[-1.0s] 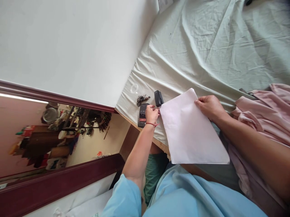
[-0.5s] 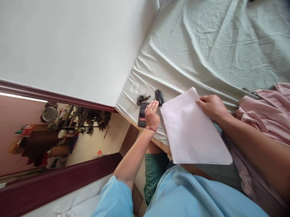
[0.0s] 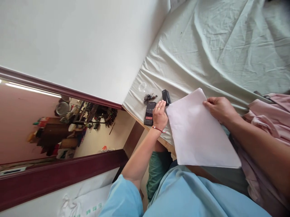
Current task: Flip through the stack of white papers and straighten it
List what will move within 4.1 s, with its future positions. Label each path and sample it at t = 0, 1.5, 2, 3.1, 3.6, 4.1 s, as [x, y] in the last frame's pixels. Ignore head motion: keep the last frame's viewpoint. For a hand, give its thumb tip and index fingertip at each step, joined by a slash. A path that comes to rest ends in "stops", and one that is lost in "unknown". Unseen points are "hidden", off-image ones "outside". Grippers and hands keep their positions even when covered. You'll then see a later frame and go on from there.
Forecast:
stack of white papers: [199, 131] [193, 127] [192, 126] [187, 121] stops
left hand: [162, 112]/[167, 102] [170, 135]/[170, 142] [170, 135]/[170, 141] unknown
right hand: [203, 104]/[202, 108] [204, 99]/[206, 101] [206, 96]/[206, 100] [223, 156]/[218, 157] [198, 130]/[192, 130] [204, 102]/[202, 101]

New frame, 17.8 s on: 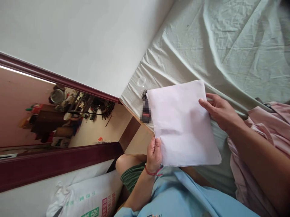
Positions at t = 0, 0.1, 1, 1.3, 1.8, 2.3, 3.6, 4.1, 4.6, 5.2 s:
stack of white papers: [184, 125] [185, 121] [186, 123] [188, 121] [184, 123] [184, 124] [193, 124] [191, 120] [185, 126] [188, 127]
left hand: [158, 139]/[161, 140] [160, 137]/[162, 135] [162, 122]/[165, 122] [162, 122]/[166, 122] [162, 123]/[165, 122] [162, 124]/[165, 123] [163, 125]/[164, 122] [166, 128]/[156, 118] [168, 127]/[166, 125] [167, 127]/[168, 125]
right hand: [197, 100]/[199, 96] [196, 105]/[195, 104] [202, 108]/[205, 111] [218, 96]/[217, 95] [214, 96]/[214, 90] [211, 95]/[211, 95] [212, 101]/[218, 103] [214, 97]/[216, 90] [229, 87]/[228, 92] [236, 83]/[231, 87]

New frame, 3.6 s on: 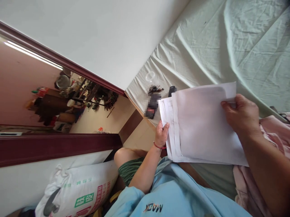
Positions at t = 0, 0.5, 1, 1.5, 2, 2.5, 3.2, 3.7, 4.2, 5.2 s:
stack of white papers: [199, 125] [198, 121] [191, 126] [194, 128] [194, 128] [193, 128] [194, 128] [192, 128] [199, 125] [199, 128]
left hand: [168, 122]/[169, 119] [171, 125]/[161, 114] [173, 125]/[170, 123] [172, 125]/[172, 123] [171, 124]/[173, 123] [172, 125]/[173, 123] [171, 125]/[172, 124] [171, 124]/[172, 125] [170, 124]/[169, 129] [172, 125]/[172, 125]
right hand: [223, 105]/[228, 107] [226, 100]/[229, 93] [244, 92]/[242, 97] [253, 88]/[247, 91] [249, 88]/[249, 90] [251, 92]/[246, 90] [252, 92]/[248, 91] [234, 96]/[241, 92] unknown

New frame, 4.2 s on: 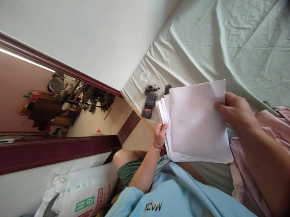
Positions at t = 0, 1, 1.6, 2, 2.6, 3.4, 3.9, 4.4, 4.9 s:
stack of white papers: [196, 123] [196, 126] [196, 127] [198, 124] [197, 122] [197, 120] [187, 125] [187, 125] [199, 123]
left hand: [167, 123]/[167, 129] [169, 124]/[169, 124] [170, 125]/[169, 124] [165, 122]/[166, 123] [164, 121]/[165, 122] [163, 121]/[157, 112] [163, 121]/[165, 118] [164, 121]/[166, 125] [170, 118]/[172, 122]

